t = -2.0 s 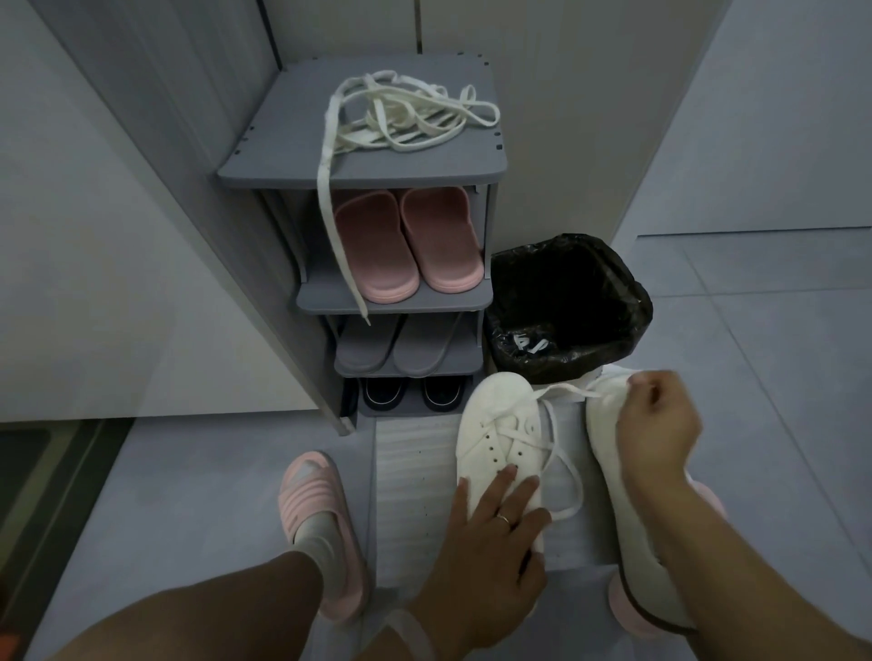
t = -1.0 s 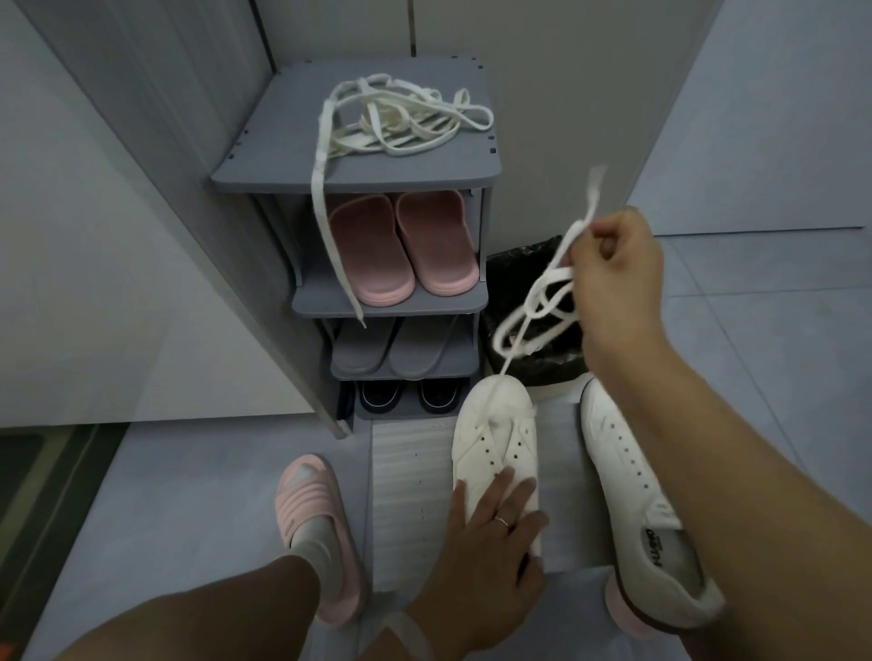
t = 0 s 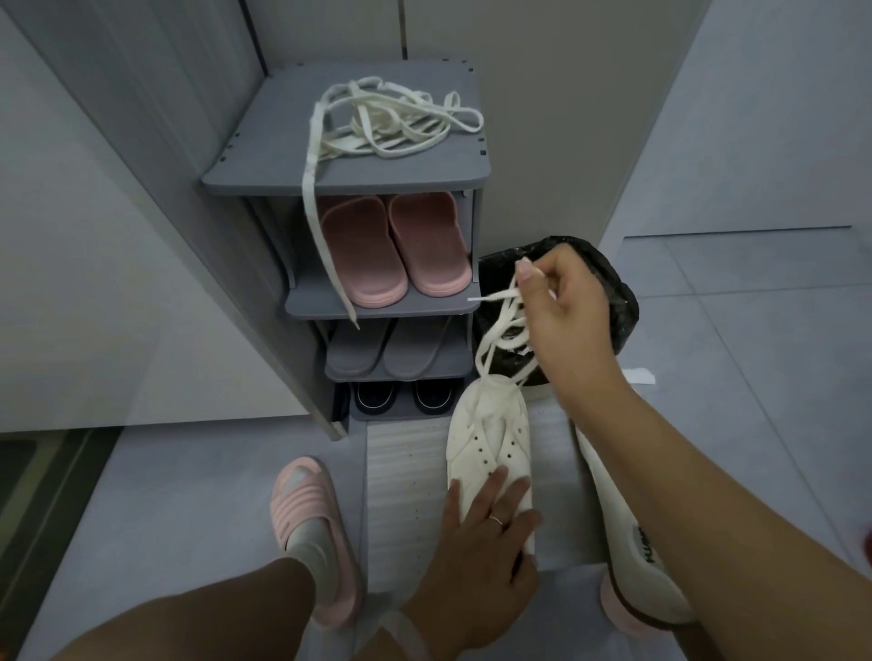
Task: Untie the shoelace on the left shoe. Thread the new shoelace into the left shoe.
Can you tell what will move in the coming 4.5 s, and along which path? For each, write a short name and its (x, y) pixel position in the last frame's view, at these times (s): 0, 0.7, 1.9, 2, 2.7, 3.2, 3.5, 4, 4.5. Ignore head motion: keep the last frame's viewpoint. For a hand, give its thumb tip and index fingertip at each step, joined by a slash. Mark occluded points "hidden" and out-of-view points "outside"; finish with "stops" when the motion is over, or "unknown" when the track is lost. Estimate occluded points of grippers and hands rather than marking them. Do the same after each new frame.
white sneaker: (489, 480) (486, 480) (486, 480) (486, 480) (489, 479) (489, 491) (469, 489) (461, 447) (461, 447)
white sneaker: (632, 525) (632, 525) (632, 525) (632, 525) (649, 501) (653, 511) (628, 515) (676, 454) (676, 454)
white shoelace: (510, 322) (506, 386) (330, 409) (446, 388) (530, 335) stops
flat white shoelace: (395, 121) (395, 121) (395, 121) (395, 121) (395, 121) (395, 121) (395, 121) (395, 121) (308, 170)
right hand: (524, 262)/(529, 291) (479, 402)/(488, 379) (371, 373)/(370, 386) (444, 352)/(440, 367) (618, 412)/(604, 397) (669, 516)/(673, 443) (648, 504)/(643, 439) (489, 312)/(462, 281) (261, 217)/(259, 249)

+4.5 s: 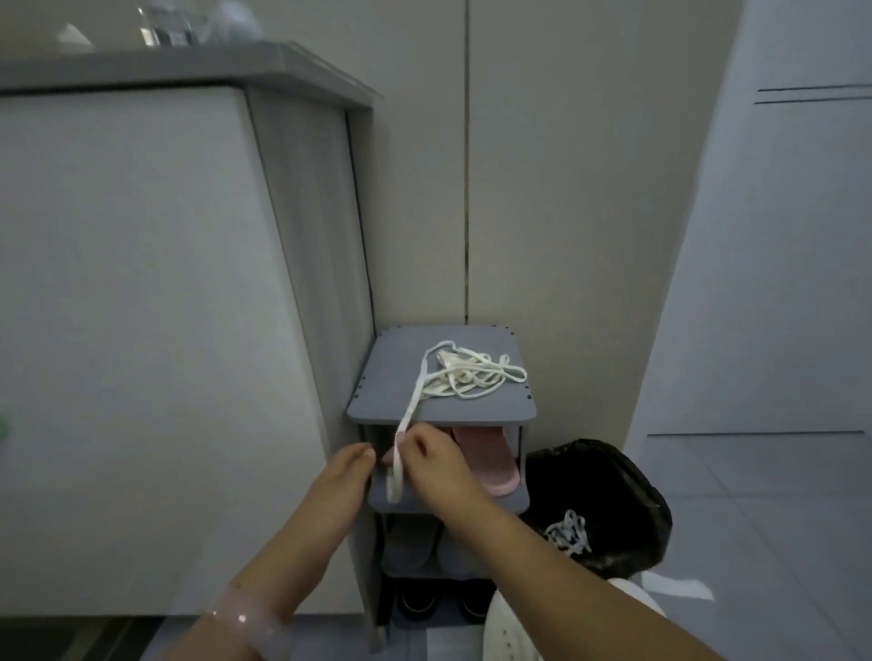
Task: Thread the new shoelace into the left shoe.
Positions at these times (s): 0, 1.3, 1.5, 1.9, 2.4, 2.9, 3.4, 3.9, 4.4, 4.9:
flat white shoelace: (411, 406) (771, 317) (778, 402) (644, 427) (615, 488) (611, 429) (598, 512) (583, 505) (551, 549) (567, 611)
flat white shoelace: hidden (461, 378) (418, 368) (426, 382) (426, 382) (428, 386) (406, 386) stops
left hand: (376, 440)/(394, 442) (488, 400)/(481, 384) (425, 381)/(407, 384) (525, 423)/(527, 391) (528, 403)/(531, 401) (472, 414)/(467, 390) (570, 432)/(584, 434) (408, 442)/(435, 471) (583, 629)/(597, 611) (527, 544)/(550, 561)
right hand: (397, 449)/(394, 470) outside/(821, 276) outside/(846, 301) (747, 359)/(686, 348) (642, 427)/(611, 424) (655, 387)/(631, 383) (614, 465)/(586, 452) (653, 405)/(626, 428) (565, 465)/(534, 478) (569, 586)/(543, 580)

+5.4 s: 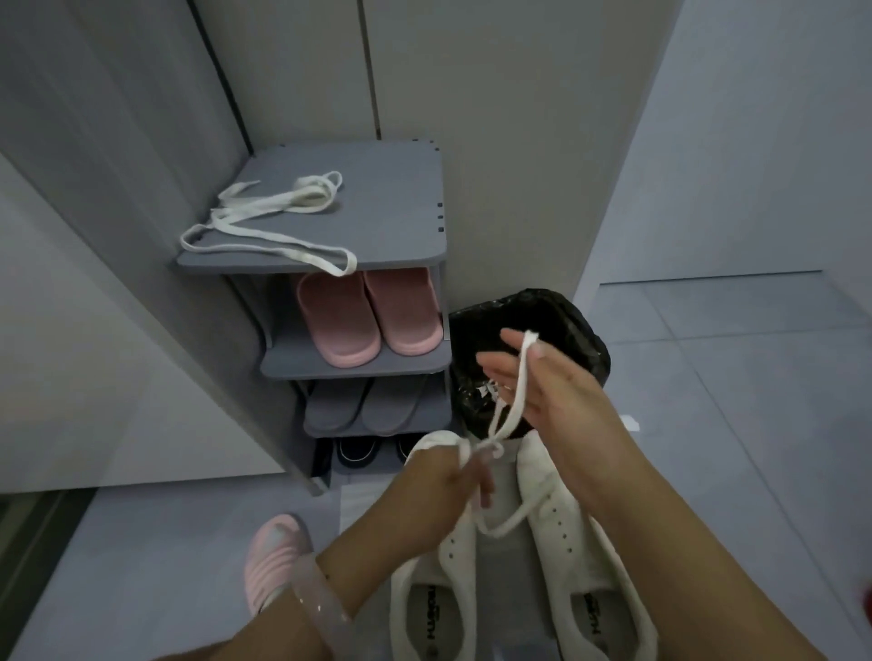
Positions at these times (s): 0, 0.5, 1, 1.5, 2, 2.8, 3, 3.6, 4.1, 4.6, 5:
white sneaker: (443, 566) (443, 566) (443, 566) (443, 566) (443, 566) (443, 566) (443, 566) (444, 616) stops
flat white shoelace: (510, 423) (325, 394) (484, 424) (447, 439) (485, 481) (510, 485) (503, 482) (477, 520) (485, 510) (482, 508) (478, 503)
left hand: (485, 430)/(492, 488) (248, 328)/(290, 340) (441, 439)/(453, 462) (455, 448)/(466, 459) (398, 479)/(407, 471) (407, 485)/(416, 493) (419, 493)/(401, 448) (449, 518)/(464, 516) (446, 517)/(464, 515) (453, 520)/(466, 512) (458, 519)/(470, 512)
right hand: (511, 349)/(479, 335) (444, 474)/(448, 509) (497, 381)/(458, 386) (444, 426)/(419, 430) (470, 494)/(460, 510) (519, 471)/(497, 506) (494, 487)/(484, 505) (479, 521)/(492, 536) (487, 511)/(499, 531) (484, 511)/(487, 519) (477, 508)/(481, 524)

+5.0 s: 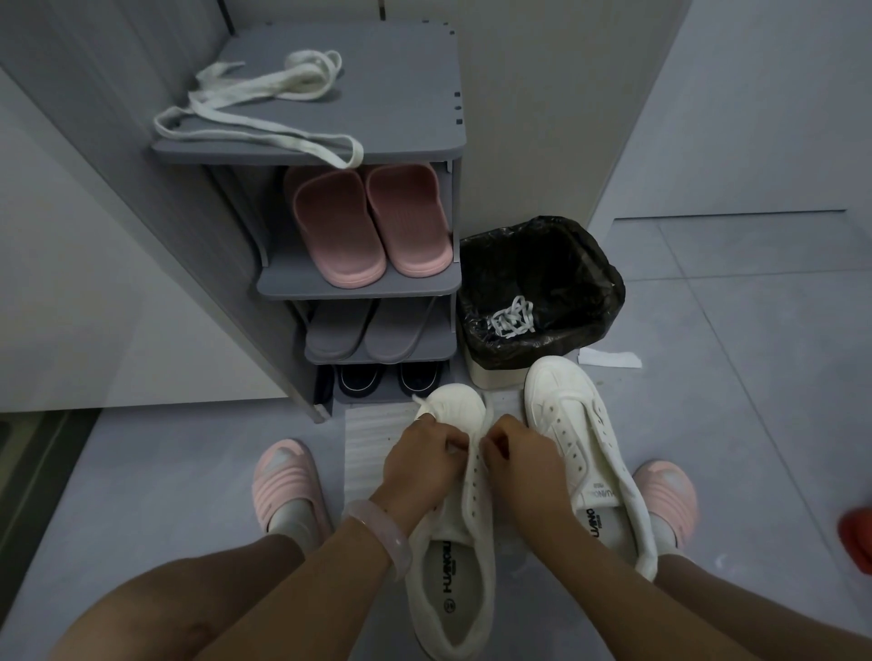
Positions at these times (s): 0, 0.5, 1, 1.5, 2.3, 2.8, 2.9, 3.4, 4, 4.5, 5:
flat white shoelace: (486, 425) (485, 421) (485, 419) (419, 409) (410, 417) (428, 443) (448, 425) (450, 444) (450, 449) (459, 444) (430, 452)
left hand: (466, 440)/(478, 434) (463, 439)/(469, 433) (459, 431)/(463, 437) (373, 378)/(374, 379) (379, 411)/(388, 375) (410, 424)/(413, 427) (391, 421)/(394, 428) (410, 424)/(413, 425) (415, 437)/(412, 450) (447, 444)/(429, 435) (423, 460)/(421, 462)
right hand: (486, 430)/(489, 444) (475, 459)/(477, 428) (439, 481)/(480, 420) (454, 481)/(476, 423) (410, 432)/(411, 461) (425, 430)/(431, 439) (442, 420)/(440, 417) (453, 444)/(431, 432) (455, 447)/(426, 445) (458, 446)/(431, 441) (435, 438)/(436, 435)

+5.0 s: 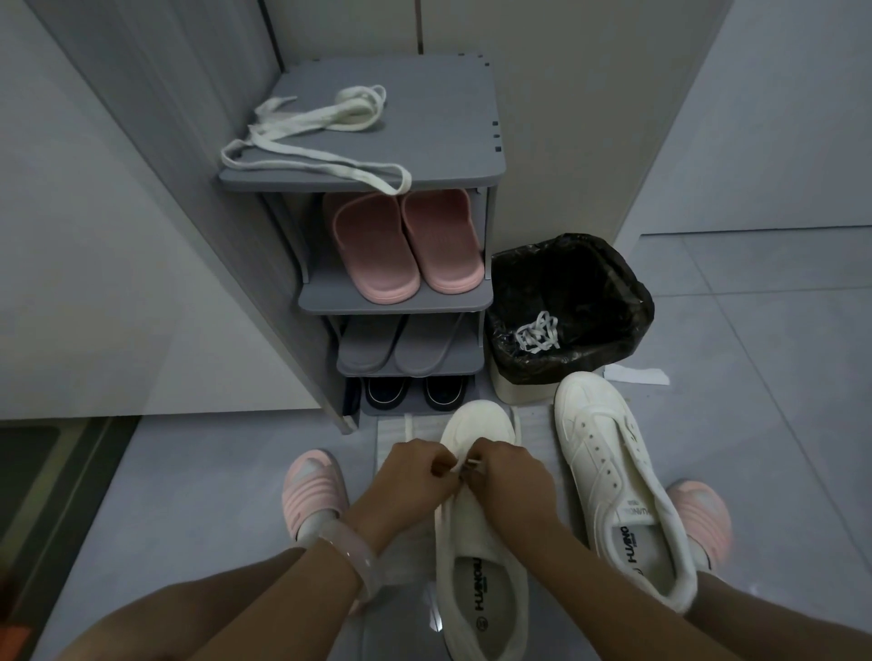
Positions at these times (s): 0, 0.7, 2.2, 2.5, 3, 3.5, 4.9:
flat white shoelace: (463, 465) (484, 415) (501, 410) (503, 410) (501, 390) (546, 374) (508, 401)
left hand: (457, 473)/(455, 474) (489, 410)/(500, 409) (500, 412)/(510, 444) (504, 414)/(517, 441) (510, 521)/(527, 490) (509, 470)/(517, 457) (491, 464)/(488, 447)
right hand: (469, 451)/(468, 448) (487, 410)/(483, 419) (502, 400)/(471, 400) (499, 403)/(472, 407) (511, 363)/(488, 389) (547, 352)/(528, 361) (515, 348)/(508, 394)

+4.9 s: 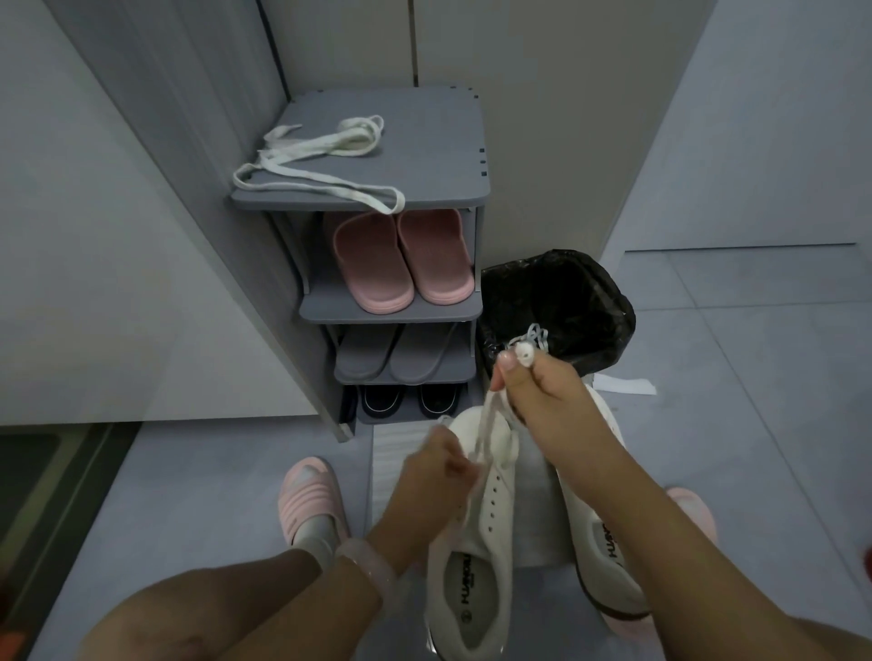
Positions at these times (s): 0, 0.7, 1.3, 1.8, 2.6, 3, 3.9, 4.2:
flat white shoelace: (493, 402) (474, 437) (473, 421) (475, 443) (474, 430) (539, 353) (559, 354) (500, 439)
left hand: (480, 464)/(477, 448) (469, 452)/(473, 438) (482, 479)/(490, 488) (471, 409)/(479, 405) (493, 562)/(506, 512) (509, 524)/(515, 490) (503, 476)/(501, 474) (481, 423)/(465, 439)
right hand: (498, 351)/(490, 392) (483, 445)/(477, 460) (487, 426)/(471, 431) (471, 481)/(464, 483) (487, 442)/(479, 461) (525, 340)/(519, 386) (562, 346)/(554, 361) (498, 480)/(491, 437)

